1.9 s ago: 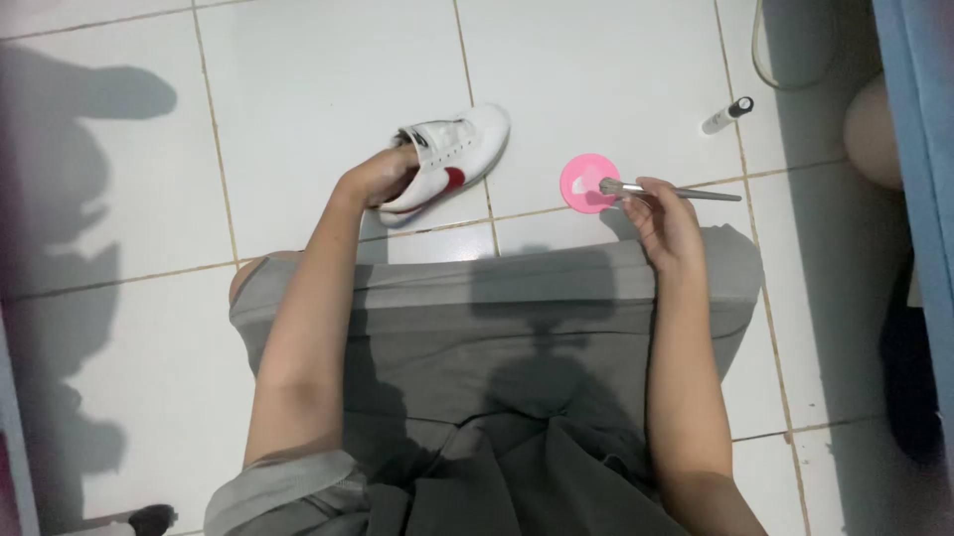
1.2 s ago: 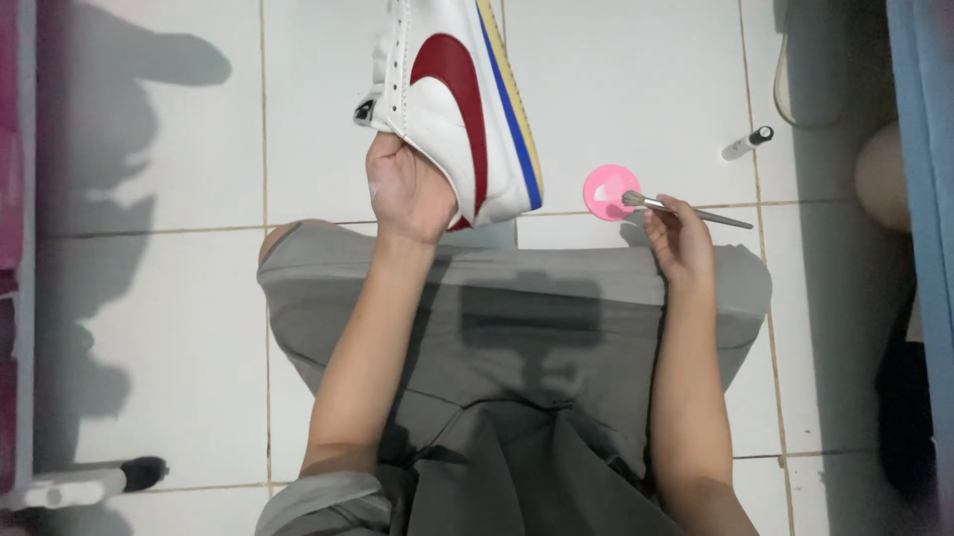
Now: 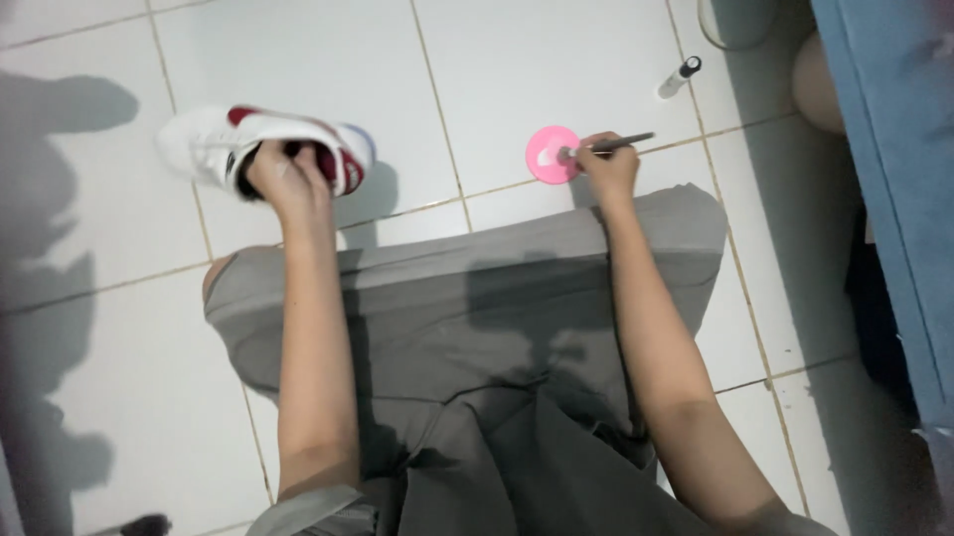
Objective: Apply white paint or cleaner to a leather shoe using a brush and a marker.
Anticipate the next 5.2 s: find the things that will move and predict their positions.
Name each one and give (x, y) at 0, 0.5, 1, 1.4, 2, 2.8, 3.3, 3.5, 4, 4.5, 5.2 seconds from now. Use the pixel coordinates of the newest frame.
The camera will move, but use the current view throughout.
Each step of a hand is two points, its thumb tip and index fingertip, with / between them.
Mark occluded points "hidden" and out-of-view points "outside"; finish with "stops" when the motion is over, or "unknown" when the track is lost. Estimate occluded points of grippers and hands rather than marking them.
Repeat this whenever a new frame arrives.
white leather sneaker with red swoosh: (265, 146) (300, 174) (320, 147) (340, 118) (365, 223) (350, 225) (340, 234) (337, 228) (350, 236) (346, 238) (362, 245)
long gray-handled brush: (607, 144) (589, 149) (600, 150) (606, 161) (542, 360) (544, 371) (573, 353) (589, 332) (593, 334) (578, 296) (590, 322)
left hand: (280, 127)/(271, 124) (316, 148)/(308, 142) (342, 114)/(333, 146) (197, 141)/(306, 101) (188, 271)/(335, 174) (184, 289)/(315, 173) (188, 298)/(313, 170) (193, 301)/(314, 172) (199, 300)/(320, 173) (203, 310)/(324, 178) (189, 299)/(328, 182)
right hand: (582, 149)/(583, 146) (568, 154)/(571, 155) (604, 138)/(603, 143) (604, 159)/(594, 154) (474, 324)/(486, 317) (458, 346)/(469, 336) (494, 338)/(491, 350) (495, 319)/(500, 336) (515, 348)/(513, 349) (484, 280)/(490, 286) (506, 324)/(513, 333)

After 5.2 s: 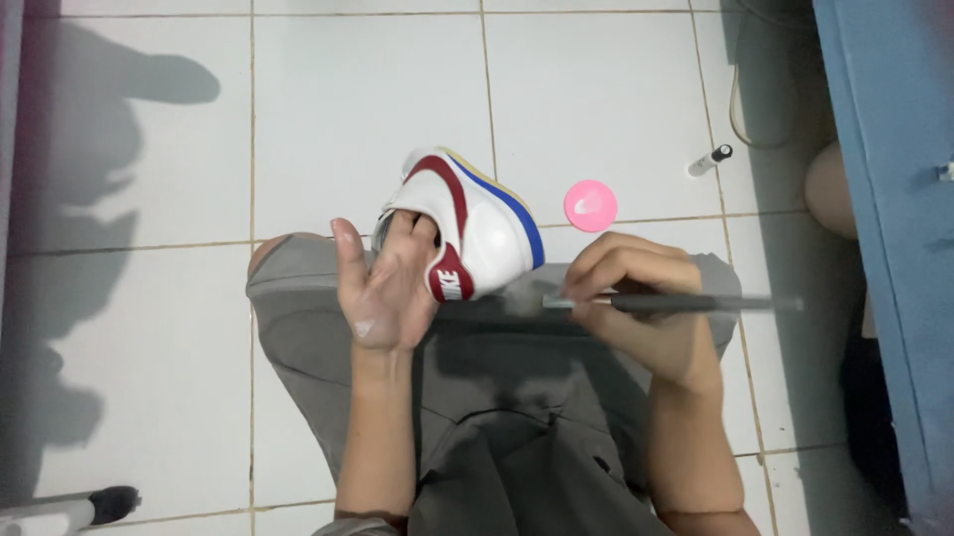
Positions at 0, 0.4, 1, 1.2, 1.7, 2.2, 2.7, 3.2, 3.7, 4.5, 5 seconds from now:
white leather sneaker with red swoosh: (462, 219) (462, 223) (459, 227) (456, 227) (454, 227) (451, 225) (449, 230) (449, 230) (433, 168) (423, 167) (422, 163)
long gray-handled brush: (653, 302) (641, 344) (589, 320) (602, 345) (617, 343) (595, 328) (560, 341) (624, 318) (668, 222) (671, 242) (628, 223)
left hand: (332, 225)/(435, 169) (325, 218)/(441, 180) (317, 219)/(430, 201) (321, 218)/(431, 197) (316, 217)/(423, 195) (318, 223)/(422, 195) (323, 227)/(422, 200) (332, 226)/(418, 201) (339, 137)/(403, 132) (455, 98)/(435, 132) (464, 118)/(427, 152)
right hand: (575, 301)/(584, 306) (568, 331)/(574, 325) (536, 285)/(551, 280) (545, 319)/(553, 314) (556, 321)/(563, 317) (535, 292)/(544, 287) (504, 302)/(519, 306) (563, 279)/(570, 283) (636, 198)/(638, 195) (650, 229)/(649, 226) (608, 219)/(609, 221)

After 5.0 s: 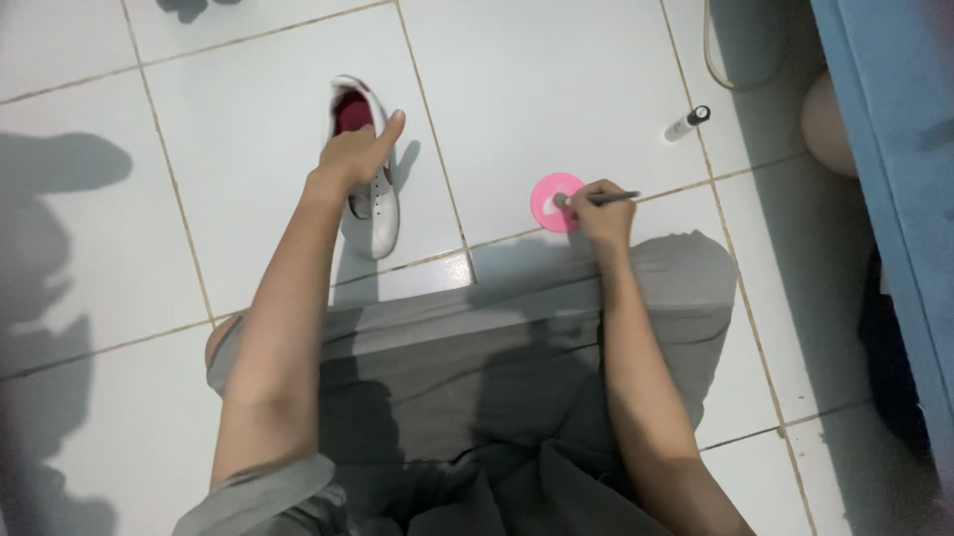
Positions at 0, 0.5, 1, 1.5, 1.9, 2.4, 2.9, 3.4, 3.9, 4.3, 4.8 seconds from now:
white leather sneaker with red swoosh: (368, 171) (371, 182) (395, 211) (372, 372) (385, 392) (387, 436) (385, 445) (393, 436) (402, 441) (408, 422) (413, 427)
long gray-handled brush: (596, 198) (595, 205) (613, 234) (654, 355) (636, 455) (574, 488) (591, 441) (562, 431) (551, 418) (575, 359) (596, 347)
left hand: (400, 117)/(374, 157) (361, 107)/(372, 146) (237, 196)/(385, 181) (118, 345)/(378, 321) (130, 346)/(378, 350) (251, 337)/(436, 363) (271, 357)/(452, 369) (294, 337)/(456, 359) (318, 328)/(458, 366) (307, 316)/(466, 347) (305, 304)/(455, 365)
right hand: (574, 196)/(576, 198) (574, 201)/(576, 206) (618, 237)/(609, 222) (622, 361)/(632, 342) (565, 425)/(584, 410) (463, 453)/(465, 455) (472, 415)/(481, 420) (452, 426)/(461, 421) (451, 403)/(448, 399) (475, 359)/(480, 347) (490, 353)/(496, 346)

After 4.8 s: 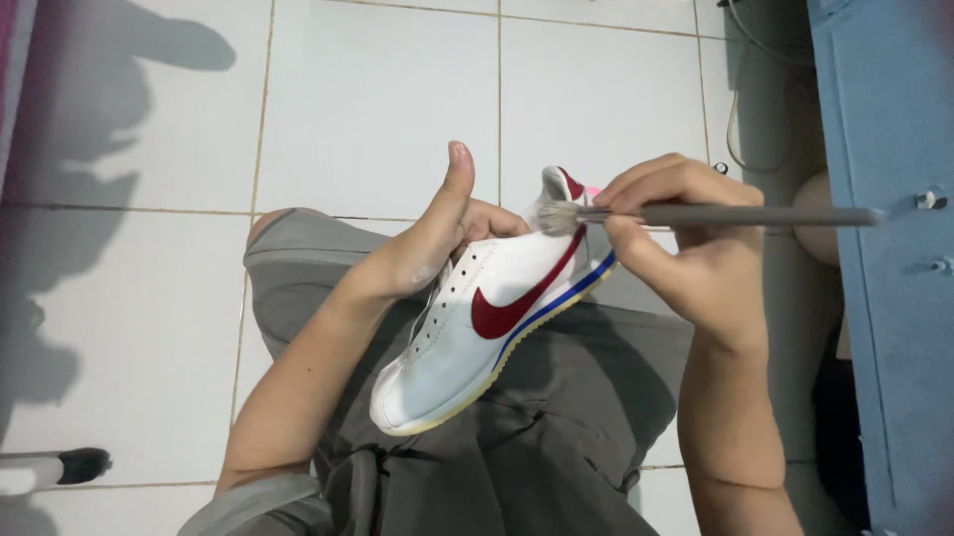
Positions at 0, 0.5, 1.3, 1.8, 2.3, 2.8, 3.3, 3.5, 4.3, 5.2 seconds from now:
white leather sneaker with red swoosh: (495, 302) (494, 307) (486, 309) (476, 319) (469, 324) (467, 329) (468, 336) (467, 340) (472, 345) (469, 351)
long gray-handled brush: (710, 216) (695, 211) (683, 209) (644, 290) (636, 311) (633, 301) (637, 285) (638, 282) (720, 240) (621, 325)
left hand: (452, 156)/(532, 268) (458, 158)/(538, 268) (449, 156)/(533, 270) (470, 147)/(538, 272) (476, 146)/(533, 281) (483, 149)/(516, 291) (494, 153)/(526, 293) (491, 155)/(529, 294) (497, 159)/(536, 306) (506, 168)/(482, 278)
right hand: (608, 222)/(617, 214) (610, 236)/(618, 227) (601, 247)/(603, 236) (562, 298)/(562, 290) (558, 319)/(557, 312) (572, 322)/(563, 318) (578, 320)/(569, 313) (583, 317)/(575, 316) (651, 284)/(642, 289) (586, 351)/(553, 351)

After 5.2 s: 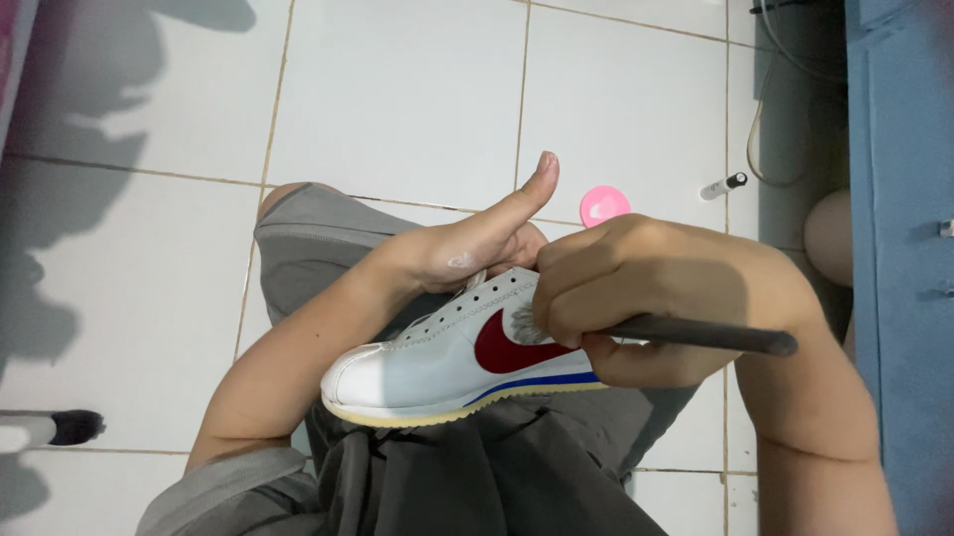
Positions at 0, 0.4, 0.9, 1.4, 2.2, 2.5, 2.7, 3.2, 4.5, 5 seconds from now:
white leather sneaker with red swoosh: (486, 345) (487, 343) (486, 342) (480, 338) (480, 351) (478, 349) (473, 343) (476, 339) (475, 337) (471, 305)
long gray-handled brush: (653, 329) (750, 298) (715, 311) (804, 269) (615, 326) (616, 329) (646, 337) (685, 311) (709, 305) (760, 261)
left hand: (542, 165)/(503, 274) (542, 165)/(545, 312) (538, 162)/(549, 301) (522, 160)/(546, 301) (557, 174)/(522, 297) (556, 175)/(539, 311) (545, 168)/(551, 304) (543, 166)/(552, 304) (524, 158)/(551, 305) (494, 119)/(538, 269)
right hand: (614, 353)/(581, 350) (690, 324)/(671, 323) (657, 334)/(652, 330) (740, 261)/(721, 267) (562, 351)/(514, 328) (578, 352)/(516, 331) (604, 344)/(546, 344) (609, 351)/(564, 313) (613, 339)/(558, 321) (721, 231)/(672, 216)

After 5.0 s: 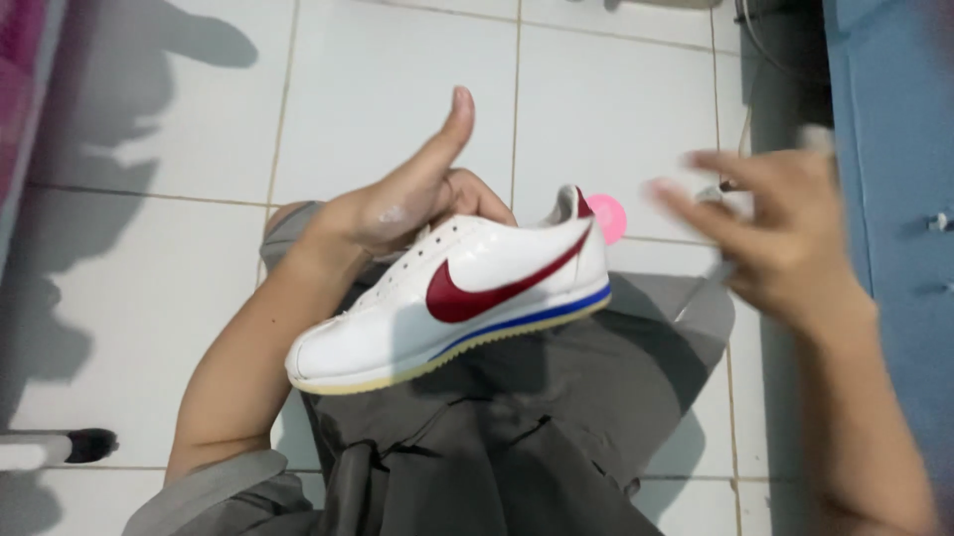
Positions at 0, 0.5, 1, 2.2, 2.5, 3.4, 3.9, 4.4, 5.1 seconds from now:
white leather sneaker with red swoosh: (453, 295) (434, 261) (450, 238) (444, 244) (441, 249) (435, 166) (459, 175) stops
long gray-handled brush: (745, 238) (682, 253) (552, 231) (547, 205) (545, 223) (623, 220) (603, 228) (497, 220) (499, 219)
left hand: (466, 105)/(521, 256) (410, 65)/(478, 213) (392, 116)/(492, 204) (410, 153)/(480, 224) (410, 150)/(479, 224) (450, 56)/(449, 132) (448, 83)/(467, 139) (465, 169)/(456, 175) (464, 158)/(461, 167)
right hand: (706, 209)/(655, 196) (664, 237)/(607, 205) (536, 197)/(516, 139) (546, 228)/(485, 174) (554, 233)/(492, 184) (637, 192)/(609, 148) (611, 207)/(600, 182) (490, 215)/(470, 177) (490, 209)/(470, 187)

